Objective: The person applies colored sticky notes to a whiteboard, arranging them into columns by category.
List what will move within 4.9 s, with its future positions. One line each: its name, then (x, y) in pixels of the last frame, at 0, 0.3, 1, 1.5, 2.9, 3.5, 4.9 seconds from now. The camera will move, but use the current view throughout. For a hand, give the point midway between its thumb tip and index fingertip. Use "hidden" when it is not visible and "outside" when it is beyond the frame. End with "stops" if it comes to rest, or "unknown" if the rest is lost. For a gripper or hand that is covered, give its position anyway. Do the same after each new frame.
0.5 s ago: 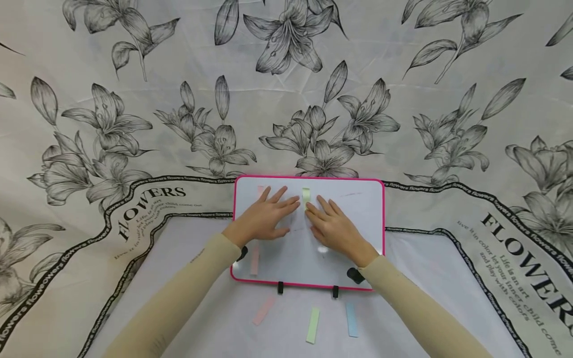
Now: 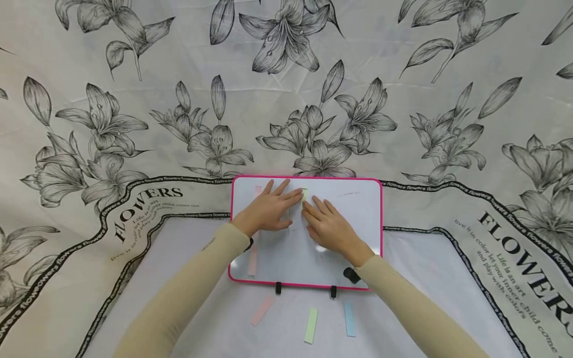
right hand: (314, 217) (313, 220) (312, 237) (312, 243) (312, 245) (314, 247) (332, 298)

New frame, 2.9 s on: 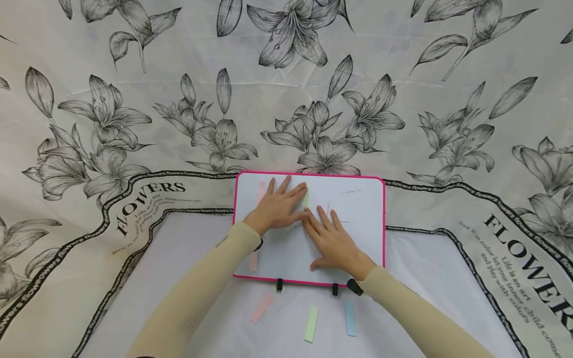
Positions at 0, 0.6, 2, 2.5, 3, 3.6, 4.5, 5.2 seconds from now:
left hand: (317, 200) (324, 199) (306, 295) (293, 309) (289, 317) (284, 323) (308, 344) (316, 348)
right hand: (315, 244) (317, 245) (335, 298) (328, 310) (316, 325) (315, 330) (323, 318) (323, 307)

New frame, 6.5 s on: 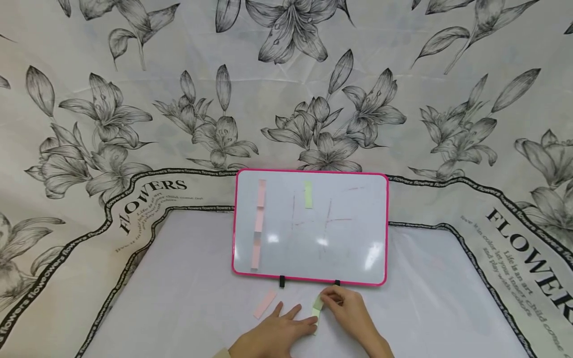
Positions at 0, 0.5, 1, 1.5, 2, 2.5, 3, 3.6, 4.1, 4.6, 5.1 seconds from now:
green sticky note: (319, 301) (323, 293) (329, 271) (322, 255) (316, 236) (312, 221) (309, 214) (309, 213) (309, 213) (307, 218) (308, 221)
right hand: (329, 295) (335, 284) (342, 266) (336, 252) (330, 236) (326, 220) (323, 213) (322, 212) (322, 212) (318, 223) (314, 235)

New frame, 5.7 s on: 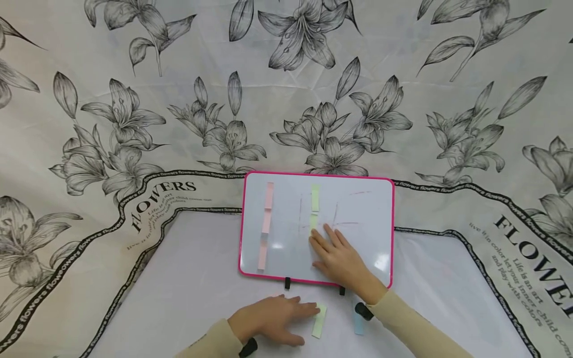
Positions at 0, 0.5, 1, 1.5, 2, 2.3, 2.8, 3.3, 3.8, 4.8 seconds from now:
left hand: (321, 324) (309, 255) (318, 236) (327, 230) (324, 232) (328, 231) (326, 233) (325, 246) (321, 265) (303, 306)
right hand: (320, 251) (321, 259) (321, 260) (322, 260) (322, 260) (322, 261) (321, 262) (326, 270) (333, 279) (323, 324)

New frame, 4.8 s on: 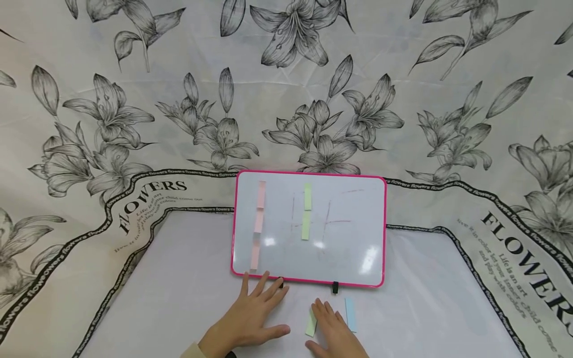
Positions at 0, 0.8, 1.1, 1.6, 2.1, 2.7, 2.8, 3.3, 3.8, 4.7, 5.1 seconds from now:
green sticky note: hidden hidden hidden hidden hidden hidden hidden (310, 317) (313, 314) (315, 309) (318, 307)
left hand: (297, 305) (290, 313) (291, 313) (293, 314) (293, 315) (293, 316) (293, 315) (298, 319) (309, 334) (319, 340) (316, 348)
right hand: (316, 323) (316, 323) (317, 324) (317, 326) (316, 322) (315, 331) (315, 330) (319, 320) (324, 318) (326, 305) (331, 298)

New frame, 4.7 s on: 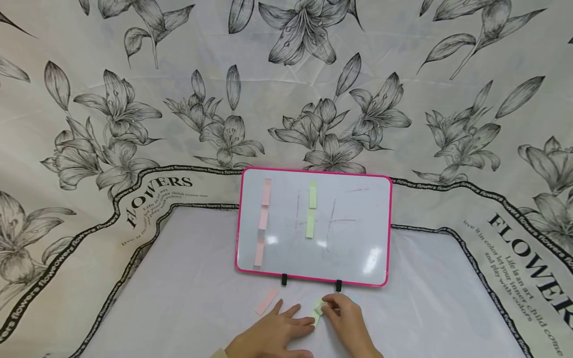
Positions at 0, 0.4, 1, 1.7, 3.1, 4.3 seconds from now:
green sticky note: (319, 307) (321, 305) (328, 297) (329, 276) (310, 244) (309, 250)
right hand: (330, 303) (335, 296) (345, 285) (341, 271) (322, 243) (317, 257)

